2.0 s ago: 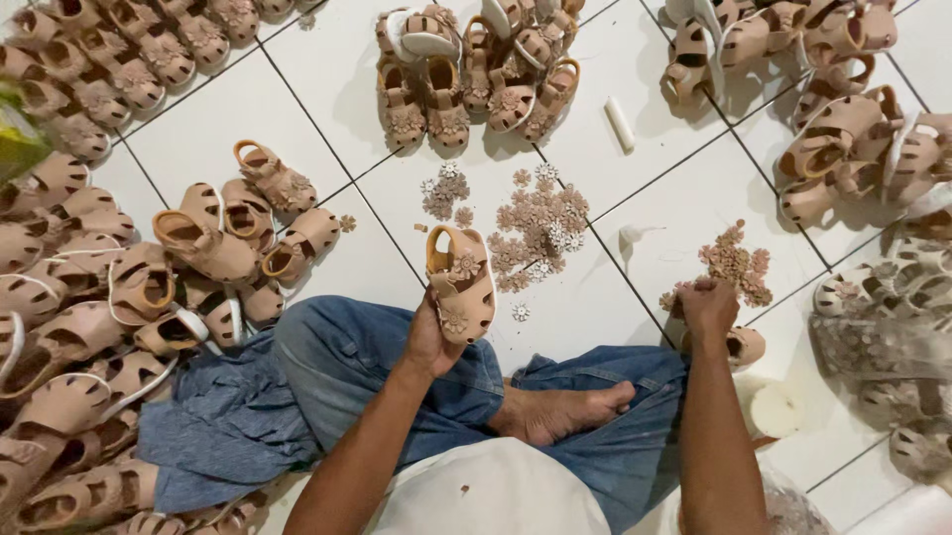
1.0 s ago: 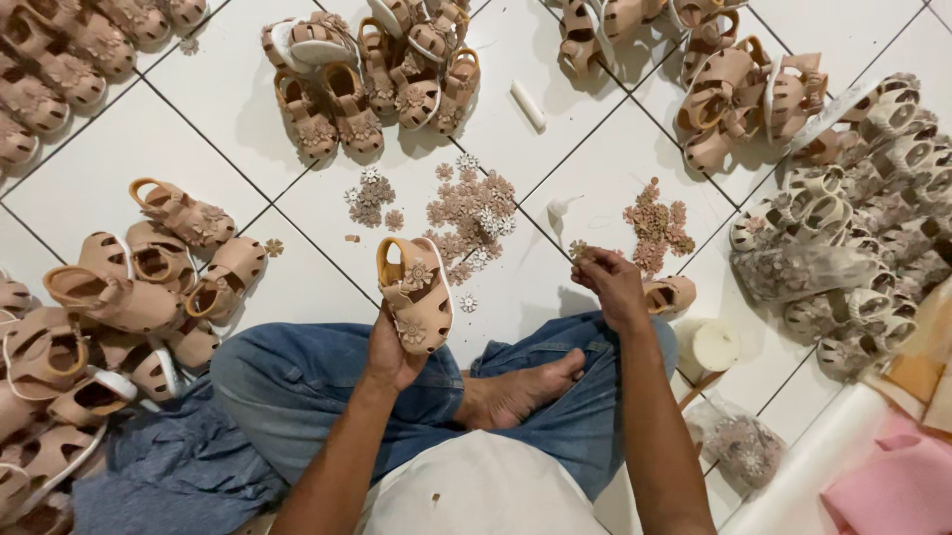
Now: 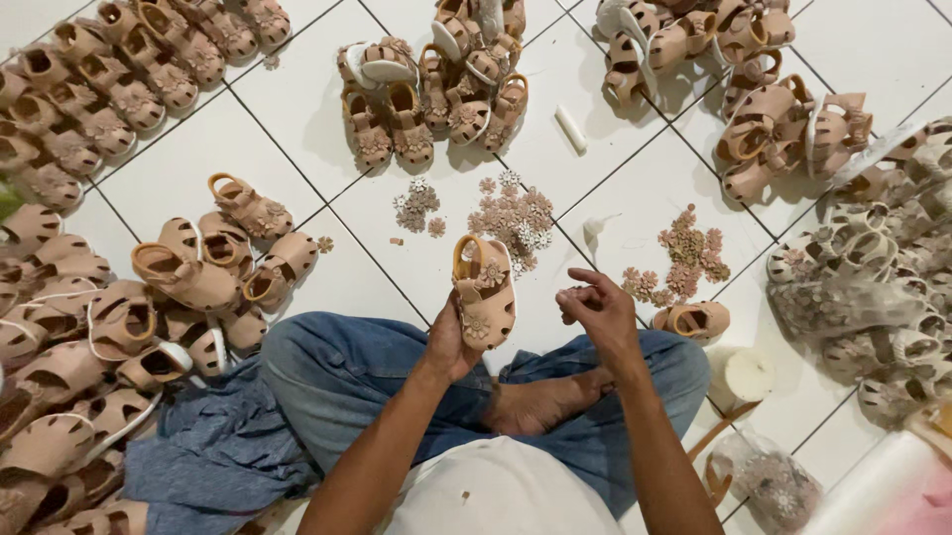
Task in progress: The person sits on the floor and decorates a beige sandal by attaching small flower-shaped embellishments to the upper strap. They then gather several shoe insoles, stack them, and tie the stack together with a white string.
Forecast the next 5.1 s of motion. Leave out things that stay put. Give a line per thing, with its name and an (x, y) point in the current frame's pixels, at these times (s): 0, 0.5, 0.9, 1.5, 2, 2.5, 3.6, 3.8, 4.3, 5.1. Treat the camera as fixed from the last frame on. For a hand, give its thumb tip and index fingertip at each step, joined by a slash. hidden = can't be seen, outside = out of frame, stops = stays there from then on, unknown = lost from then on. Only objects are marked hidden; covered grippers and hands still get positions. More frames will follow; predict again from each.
beige child's sandal: (483, 291) (464, 287) (470, 284) (483, 286) (483, 286) (487, 287) (489, 290) (490, 290) (492, 291) (505, 317)
small flower embellishment: hidden hidden (557, 288) (529, 321) (525, 322) (514, 314) (508, 321) (509, 320) (510, 320) hidden
left hand: (457, 285)/(494, 282) (441, 283)/(470, 277) (447, 279)/(477, 271) (457, 283)/(493, 277) (453, 283)/(490, 276) (454, 282)/(490, 276) (451, 283)/(491, 278) (450, 283)/(490, 276) (454, 285)/(486, 275) (488, 295)/(514, 309)
right hand: (565, 296)/(567, 284) (557, 274)/(557, 264) (554, 282)/(559, 268) (544, 322)/(537, 317) (534, 319)/(533, 316) (522, 322)/(518, 325) (512, 320)/(515, 330) (513, 320)/(516, 329) (514, 318)/(519, 336) (512, 363)/(514, 329)

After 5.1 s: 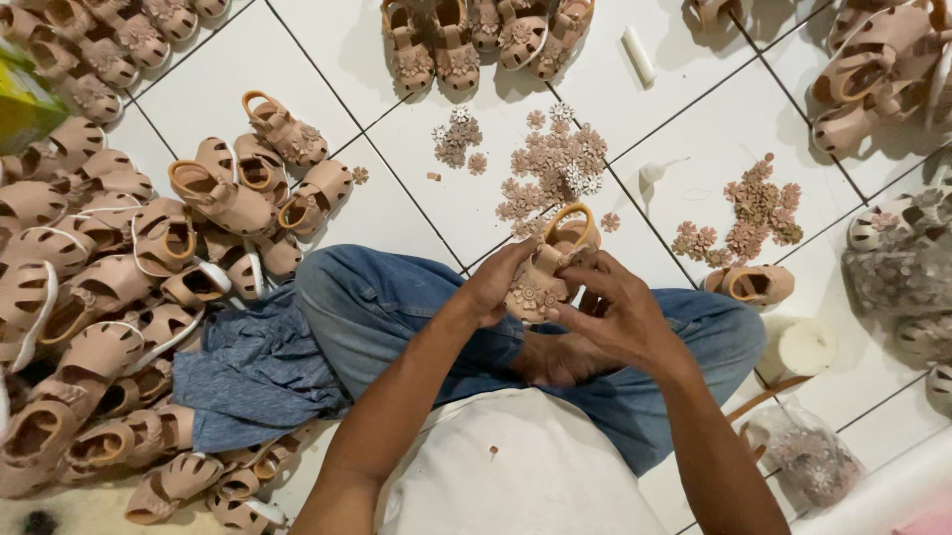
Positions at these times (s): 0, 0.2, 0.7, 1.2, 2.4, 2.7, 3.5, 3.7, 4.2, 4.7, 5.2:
beige child's sandal: (549, 265) (551, 269) (549, 285) (547, 288) (538, 235) (538, 245) (460, 11) stops
left hand: (532, 239)/(559, 256) (538, 238)/(565, 258) (542, 248)/(563, 268) (540, 258)/(559, 279) (500, 223)/(538, 216) (497, 233)/(529, 227) (446, 225)/(477, 226) (466, 231)/(492, 231) (563, 273)/(572, 274) (604, 294)/(606, 281) (624, 245)/(622, 214)
right hand: (554, 314)/(560, 277) (553, 318)/(558, 298) (546, 318)/(546, 321) (539, 323)/(550, 324) (542, 306)/(549, 264) (549, 285)/(563, 244) (508, 217)/(513, 195) (574, 256)/(580, 245) (776, 393)/(774, 380) (753, 393)/(745, 382) (621, 340)/(619, 327)

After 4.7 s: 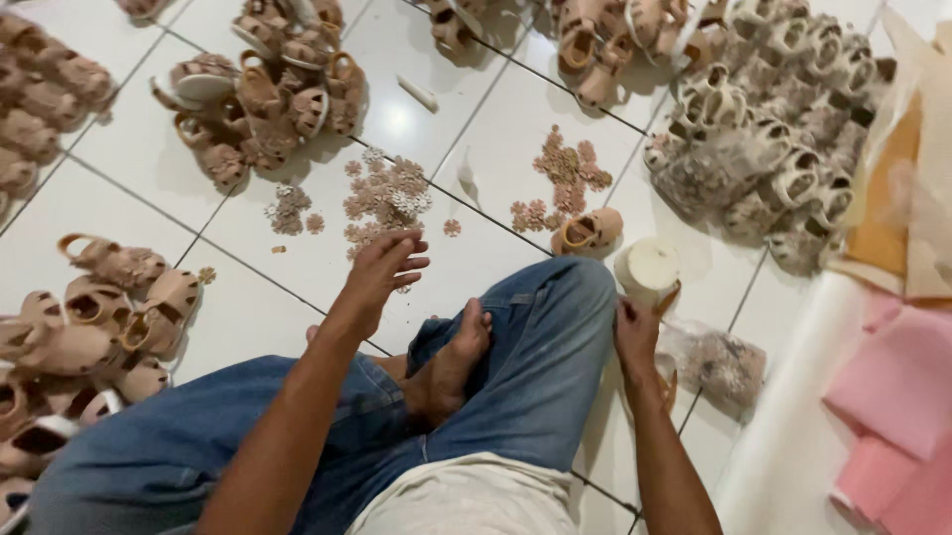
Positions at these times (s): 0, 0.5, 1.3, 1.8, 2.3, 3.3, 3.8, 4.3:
left hand: (408, 243)/(419, 238) (411, 196)/(404, 174) outside unknown
right hand: (622, 298)/(617, 294) (485, 300)/(484, 292) (204, 81)/(230, 77) outside unknown

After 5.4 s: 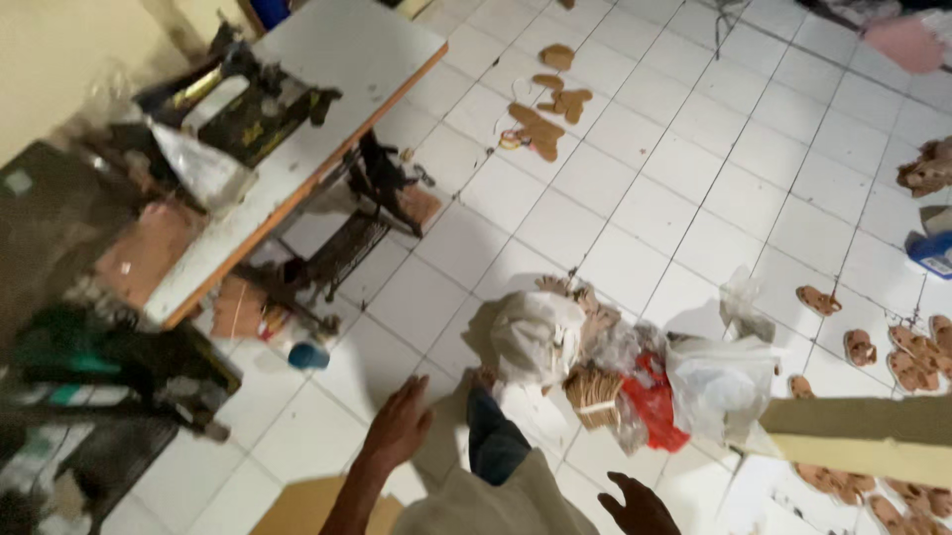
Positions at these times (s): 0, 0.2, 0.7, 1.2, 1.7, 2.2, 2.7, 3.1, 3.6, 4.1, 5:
left hand: (432, 417)/(424, 379) (421, 359)/(409, 330) (389, 219)/(379, 206) (479, 66)/(479, 55) (528, 19)/(528, 12) outside (555, 49)/(563, 57) (558, 110)/(562, 114) (576, 132)/(581, 138) (549, 84)/(557, 87) (526, 90)/(537, 96)
right hand: (597, 493)/(609, 468) (588, 371)/(601, 352) (469, 171)/(473, 153) (557, 132)/(569, 136) (659, 4)/(673, 8) (572, 31)/(582, 52) (544, 87)/(551, 98) (539, 148)/(546, 156) (575, 136)/(586, 142) (527, 148)/(534, 161) (528, 95)/(531, 100)

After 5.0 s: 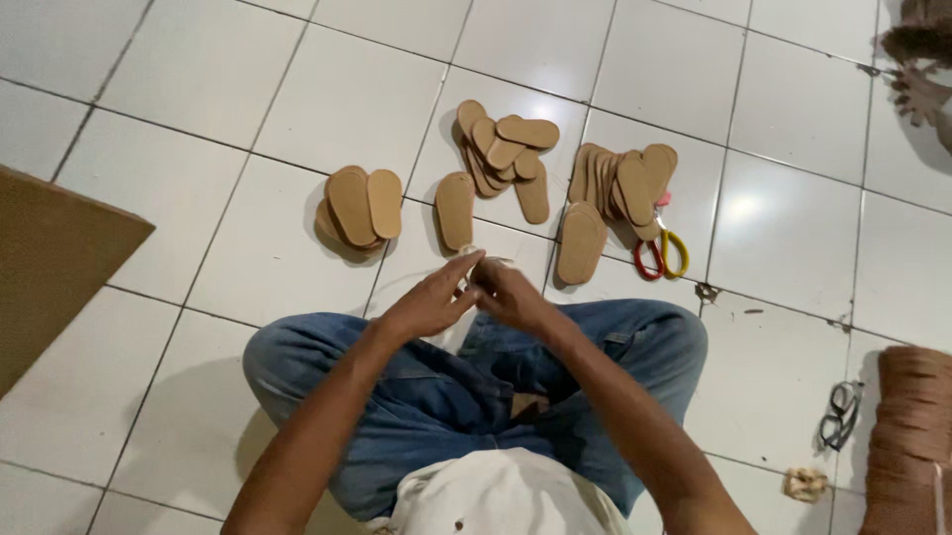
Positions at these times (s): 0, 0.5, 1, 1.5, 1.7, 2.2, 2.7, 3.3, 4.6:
white string: (470, 270) (561, 252) (465, 285) (482, 265) stops
small stack of tan insoles: (454, 211) (454, 211) (454, 211) (454, 211) (462, 196) (488, 188) (494, 218) hidden hidden
thick stack of tan insoles: (580, 242) (580, 242) (580, 242) (580, 242) (585, 229) (587, 196) (516, 207) (569, 203) (511, 247)
left hand: (481, 293)/(481, 258) (418, 237)/(408, 236) (343, 284)/(342, 282) (445, 237)/(425, 217) (471, 218)/(435, 198) (485, 219)/(472, 209) (496, 232)/(502, 218) (516, 243)/(498, 227) (466, 269)/(468, 255)
right hand: (472, 289)/(477, 277) (725, 287)/(720, 282) (578, 282)/(577, 276) (578, 254)/(619, 250) (565, 257)/(610, 251) (570, 241)/(590, 237) (503, 274)/(531, 224) (557, 253)/(579, 225) (508, 267)/(516, 253)

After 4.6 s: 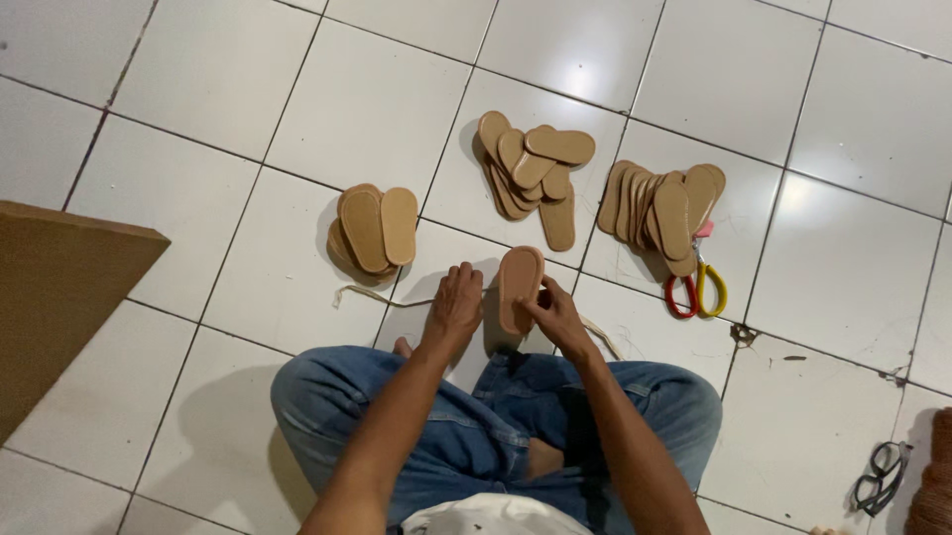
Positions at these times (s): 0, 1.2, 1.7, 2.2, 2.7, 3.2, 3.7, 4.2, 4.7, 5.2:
white string: (409, 303) (414, 315) (415, 319) (399, 332) stops
thick stack of tan insoles: (519, 290) (509, 270) stops
loose pile of tan insoles: (375, 230) (375, 230) (375, 230) (375, 230) (380, 223) (408, 227) (464, 300) (500, 290) (510, 304) (474, 304)
left hand: (473, 299)/(476, 284) (481, 288)/(473, 287) (479, 279)/(474, 280) (455, 253)/(438, 244) (381, 228)/(355, 231) (394, 234)/(414, 224) (440, 305)/(454, 274) (499, 289)/(502, 265) (496, 301)/(500, 275) (468, 294)/(500, 285)
right hand: (519, 300)/(528, 281) (536, 287)/(534, 286) (539, 283)/(539, 286) (547, 265)/(555, 258) (406, 233)/(423, 227) (426, 250)/(428, 244) (503, 310)/(497, 303) (538, 313)/(540, 298) (569, 323)/(561, 315) (611, 308)/(614, 285)

